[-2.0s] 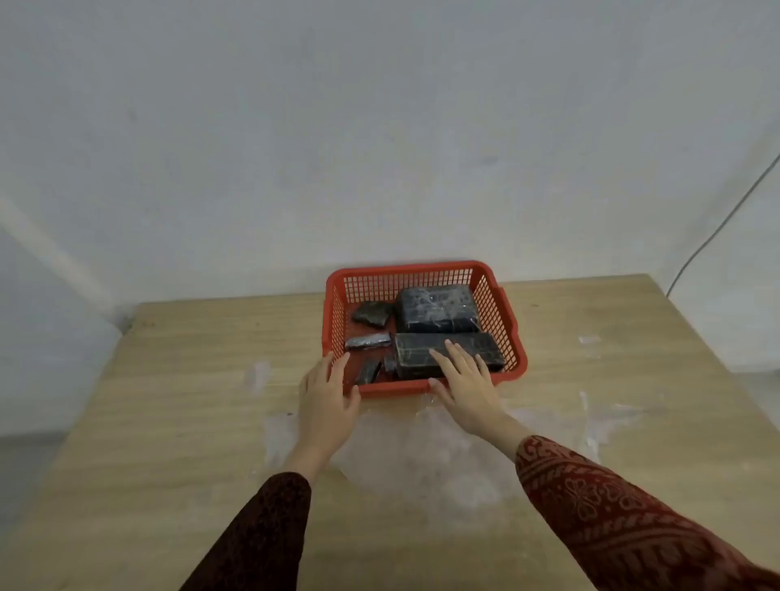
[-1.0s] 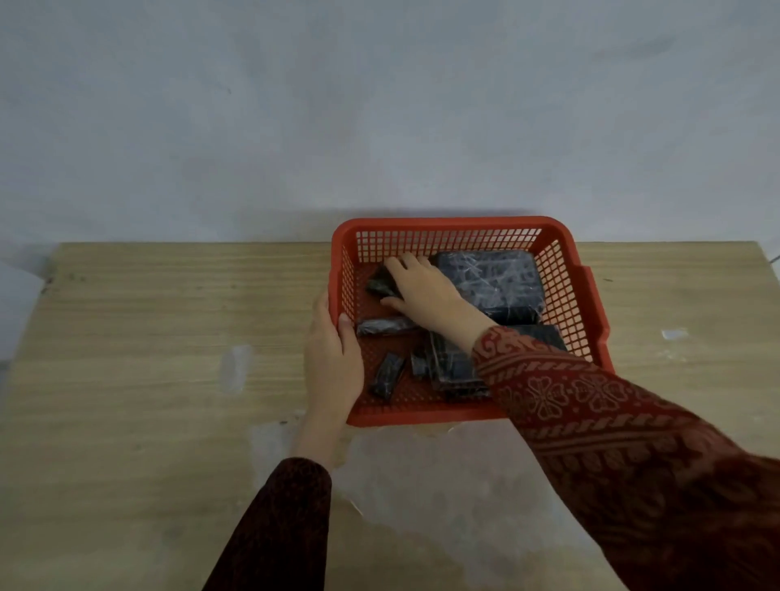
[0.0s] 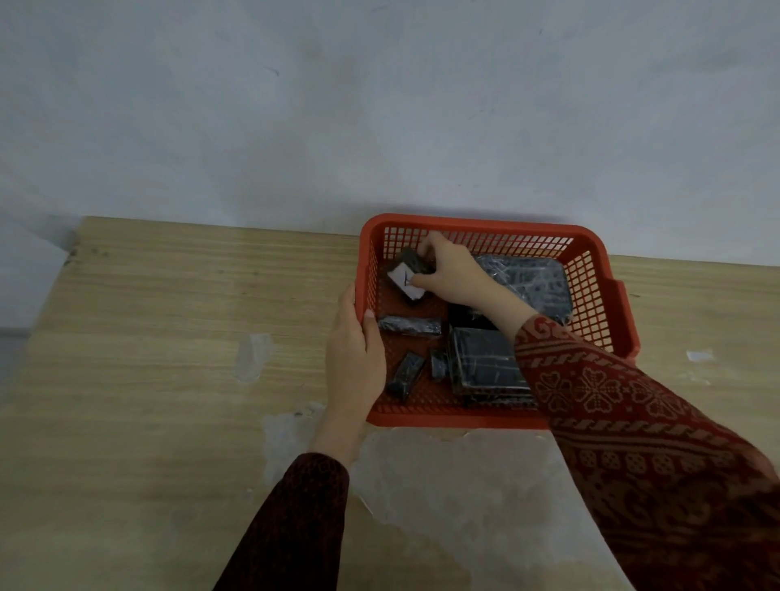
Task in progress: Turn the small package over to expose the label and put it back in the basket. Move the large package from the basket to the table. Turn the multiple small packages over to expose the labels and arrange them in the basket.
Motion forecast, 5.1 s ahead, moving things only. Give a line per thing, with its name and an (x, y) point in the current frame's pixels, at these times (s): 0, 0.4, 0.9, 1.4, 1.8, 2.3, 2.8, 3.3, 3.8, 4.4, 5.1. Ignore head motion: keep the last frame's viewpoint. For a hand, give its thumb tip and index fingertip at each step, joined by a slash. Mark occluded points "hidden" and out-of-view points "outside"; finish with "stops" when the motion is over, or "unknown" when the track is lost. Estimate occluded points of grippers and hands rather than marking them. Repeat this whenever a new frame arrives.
small square black package: (408, 277) (421, 263) (410, 269) (402, 276) stops
large long flat black package: (512, 362) (512, 362) (512, 362) (512, 362) (518, 363) (525, 356) (551, 523) (546, 530) stops
small slim black package: (411, 327) (411, 327) (411, 327) (411, 327) (411, 327) (411, 327) (411, 327) (411, 327) (408, 329) (416, 310) (404, 319)
left hand: (368, 308)/(356, 278) (367, 309)/(359, 279) (368, 308)/(358, 278) (367, 309)/(357, 280) (389, 337)/(358, 289) (427, 443)/(431, 395) (421, 448)/(432, 402) (437, 451)/(435, 403) (393, 332)/(374, 299) (382, 323)/(350, 279) (381, 323)/(348, 277)
right hand: (411, 280)/(419, 258) (421, 268)/(433, 266) (413, 279)/(424, 252) (389, 289)/(398, 261) (488, 384)/(484, 328) (529, 397)/(516, 346) outside/(532, 537) (503, 444)/(489, 426) (417, 344)/(411, 320) (423, 301)/(416, 310) (422, 321)/(416, 300)

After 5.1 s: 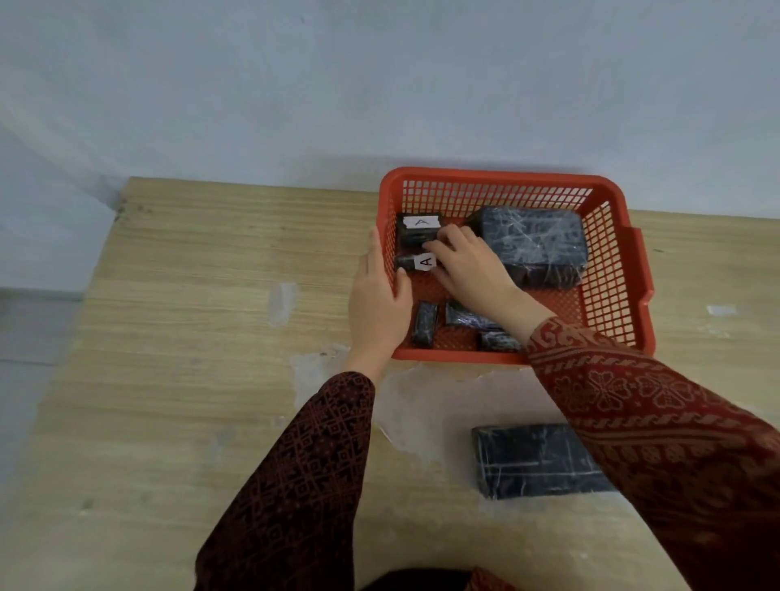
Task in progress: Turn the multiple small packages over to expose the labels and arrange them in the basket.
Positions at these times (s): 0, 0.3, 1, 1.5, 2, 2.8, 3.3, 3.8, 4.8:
small rectangular black package: (474, 317) (478, 313) (465, 263) (450, 262) (430, 287) stops
tiny black package: (424, 323) (424, 323) (424, 323) (424, 323) (424, 323) (424, 323) (427, 327) (439, 301) (418, 315)
long thin black package: (512, 341) (512, 341) (512, 341) (512, 341) (512, 341) (512, 341) (512, 341) (512, 341) (529, 325)
left hand: (399, 267)/(369, 223) (399, 267)/(369, 223) (398, 269)/(371, 223) (399, 269)/(371, 224) (397, 268)/(370, 223) (400, 269)/(374, 224) (399, 269)/(372, 225) (385, 261)/(373, 226) (385, 259)/(375, 226)
right hand: (439, 269)/(434, 250) (481, 331)/(476, 293) (461, 262)/(470, 248) (451, 256)/(459, 244) (435, 291)/(442, 263) (499, 346)/(488, 309) (449, 316)/(425, 309) (449, 309)/(450, 296) (540, 319)/(528, 322)

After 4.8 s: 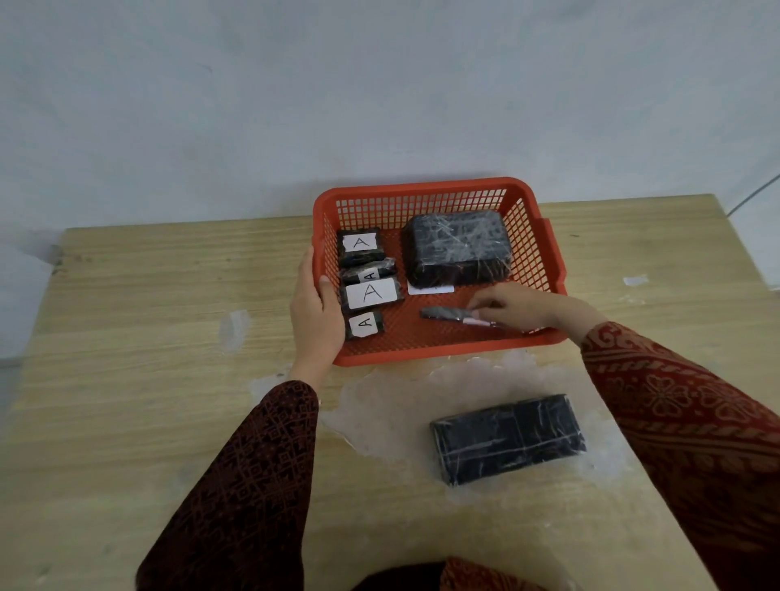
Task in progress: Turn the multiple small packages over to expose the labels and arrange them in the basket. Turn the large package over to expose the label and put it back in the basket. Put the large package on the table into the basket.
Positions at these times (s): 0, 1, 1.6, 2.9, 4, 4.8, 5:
large long flat black package: (508, 439) (508, 439) (508, 439) (508, 439) (509, 438) (494, 313) (475, 289)
long thin black package: (470, 318) (402, 341) (412, 339) stops
large thick black package: (458, 247) (458, 247) (462, 239) (471, 231) stops
left hand: (322, 275)/(310, 245) (340, 281)/(329, 250) (431, 256)/(416, 230) (441, 272)/(443, 230) (460, 458)/(464, 425) (438, 305)/(412, 287) (424, 296)/(398, 271)
right hand: (476, 310)/(468, 315) (425, 325)/(414, 312) (490, 288)/(500, 227) (475, 272)/(472, 229) (554, 445)/(547, 430) (559, 309)/(593, 290) (535, 297)/(556, 270)

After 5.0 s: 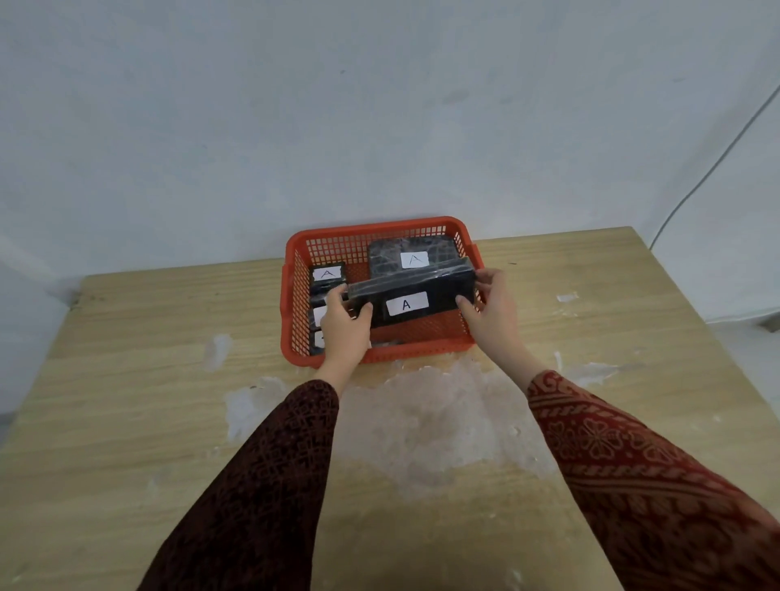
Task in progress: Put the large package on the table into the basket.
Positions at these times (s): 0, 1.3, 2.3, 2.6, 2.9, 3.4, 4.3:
large long flat black package: (411, 297) (415, 314) stops
small slim black package: (321, 296) (321, 296) (335, 293) (336, 290) (335, 294) stops
left hand: (367, 304)/(348, 286) (364, 323)/(377, 306) (339, 324)/(346, 307) (348, 315)/(353, 297) (345, 318)/(351, 303) (346, 326)/(350, 302) (408, 345)/(390, 334)
right hand: (458, 300)/(473, 278) (435, 311)/(449, 309) (421, 324)/(421, 324) (421, 324)/(421, 324) (421, 324)/(421, 325) (420, 324)/(419, 324) (425, 337)/(444, 340)

